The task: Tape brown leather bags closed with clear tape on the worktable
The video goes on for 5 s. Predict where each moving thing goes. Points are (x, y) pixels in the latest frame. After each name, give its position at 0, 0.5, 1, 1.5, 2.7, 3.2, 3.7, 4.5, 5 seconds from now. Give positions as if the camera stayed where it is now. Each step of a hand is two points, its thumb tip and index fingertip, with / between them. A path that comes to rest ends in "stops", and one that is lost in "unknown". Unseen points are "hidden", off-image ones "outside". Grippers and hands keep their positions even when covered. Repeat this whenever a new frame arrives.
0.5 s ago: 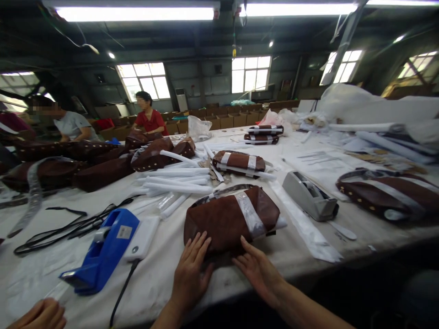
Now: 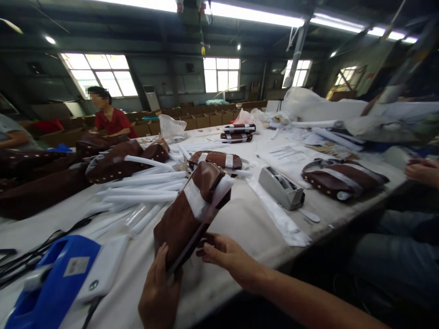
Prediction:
brown leather bag: (191, 216) (168, 217) (177, 217) (175, 218) (220, 208) (232, 233) (234, 234) (221, 232) (226, 239)
translucent plastic strip: hidden hidden (275, 213) (257, 219) hidden (210, 206) (208, 207) (196, 209) (198, 216)
left hand: (175, 264)/(164, 248) (166, 260)/(143, 251) (168, 261)/(148, 249) (166, 262)/(146, 249) (189, 256)/(194, 241) (214, 272)/(224, 257) (215, 274)/(224, 259) (203, 278)/(214, 261) (205, 292)/(217, 273)
right hand: (208, 245)/(199, 237) (273, 207)/(268, 205) (268, 203)/(266, 203) (263, 246)/(261, 248) (262, 203)/(257, 203) (228, 205)/(223, 206) (214, 206)/(218, 206) (206, 213)/(207, 210) (197, 217)/(199, 214)

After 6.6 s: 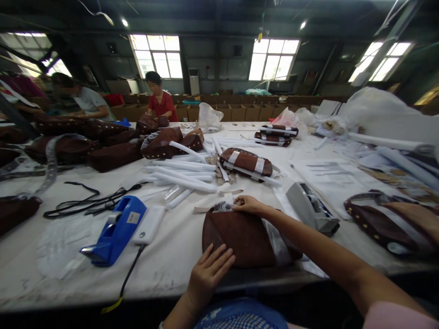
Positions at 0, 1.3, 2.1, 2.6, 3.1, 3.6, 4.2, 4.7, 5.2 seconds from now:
brown leather bag: (248, 238) (261, 228) (260, 238) (258, 236) (255, 235) (257, 234) (258, 233) (258, 232) (257, 236)
translucent plastic strip: (228, 205) (250, 225) (250, 257) (248, 254) (251, 258) (250, 258) (250, 260) (248, 249) (247, 254)
left hand: (223, 266)/(235, 258) (233, 254)/(247, 241) (235, 259)/(246, 249) (234, 260)/(245, 253) (235, 261)/(246, 255) (234, 262)/(246, 255) (233, 257)/(245, 247) (234, 257)/(243, 251) (233, 258)/(244, 252)
right hand: (230, 209)/(233, 206) (254, 249)/(243, 245) (243, 208)/(251, 217) (229, 212)/(240, 222) (234, 213)/(240, 219) (289, 307)/(278, 276) (254, 303)/(250, 307) (276, 281)/(270, 278) (237, 216)/(238, 213)

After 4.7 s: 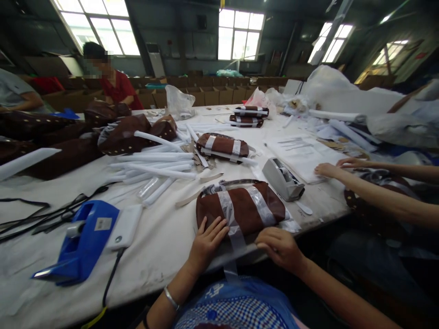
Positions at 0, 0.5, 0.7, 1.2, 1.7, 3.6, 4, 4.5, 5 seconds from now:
translucent plastic strip: (233, 226) (232, 230) (221, 228) (222, 223) (222, 226) (220, 227) (221, 217) (222, 214) (224, 215)
left hand: (220, 236)/(228, 229) (220, 237)/(229, 229) (218, 237)/(229, 228) (220, 240)/(231, 233) (222, 243)/(233, 235) (189, 302)/(188, 286) (213, 244)/(227, 227) (214, 242)/(228, 230) (227, 244)/(239, 234)
right hand: (257, 246)/(253, 245) (220, 198)/(220, 195) (214, 199)/(213, 196) (220, 196)/(216, 193) (206, 201)/(206, 204) (238, 236)/(223, 228) (238, 236)/(224, 226) (236, 241)/(228, 230) (232, 216)/(223, 207)

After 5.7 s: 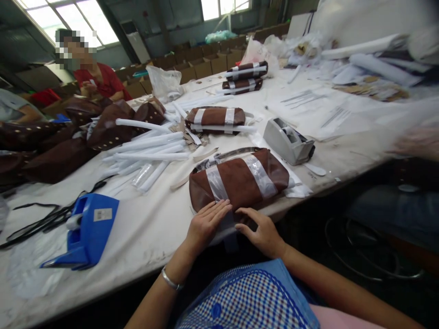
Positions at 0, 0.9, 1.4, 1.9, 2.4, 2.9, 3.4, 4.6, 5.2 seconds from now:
brown leather bag: (238, 181) (238, 183) (239, 183) (238, 182) (239, 181) (237, 181) (236, 180) (230, 184) (230, 184)
left hand: (220, 216)/(231, 205) (222, 222)/(227, 208) (222, 214)/(227, 207) (221, 214)/(227, 207) (223, 212)/(227, 207) (224, 215)/(228, 212) (221, 221)/(228, 214) (222, 217)/(224, 198) (220, 216)/(225, 199)
right hand: (236, 224)/(236, 213) (234, 219)/(237, 219) (244, 234)/(237, 230) (237, 240)/(228, 241) (246, 244)/(237, 246) (242, 220)/(230, 221) (233, 200)/(223, 203) (286, 143)/(287, 135) (310, 128)/(310, 132)

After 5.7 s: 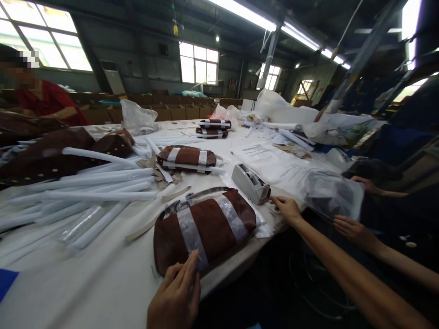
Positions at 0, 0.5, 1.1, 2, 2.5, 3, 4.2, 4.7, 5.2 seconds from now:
brown leather bag: (204, 230) (209, 226) (222, 224) (218, 227) (216, 228) (220, 224) (215, 226) (208, 234) (204, 240)
translucent plastic strip: (191, 238) (190, 237) (192, 243) (190, 239) (188, 238) (189, 239) (189, 238) (192, 236) (174, 237)
piece of clear tape: (270, 199) (246, 235) (191, 239) hidden hidden hidden hidden hidden hidden
right hand: (271, 197)/(271, 201) (258, 240)/(246, 239) (185, 233)/(191, 217) unknown

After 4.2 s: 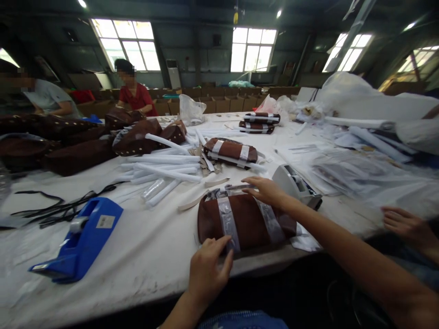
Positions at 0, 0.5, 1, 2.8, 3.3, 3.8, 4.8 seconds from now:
brown leather bag: (246, 221) (237, 226) (233, 230) (254, 131) stops
translucent plastic strip: (228, 223) (229, 222) (218, 219) (246, 129) stops
brown leather bag: (137, 138) (137, 138) (137, 138) (135, 136) (162, 158) (212, 199) (215, 222)
left hand: (227, 251)/(230, 235) (229, 222)/(226, 203) (196, 213)/(191, 196) (135, 139)/(135, 140) unknown
right hand: (244, 188)/(243, 181) (269, 198)/(273, 185) (294, 215)/(287, 192) unknown

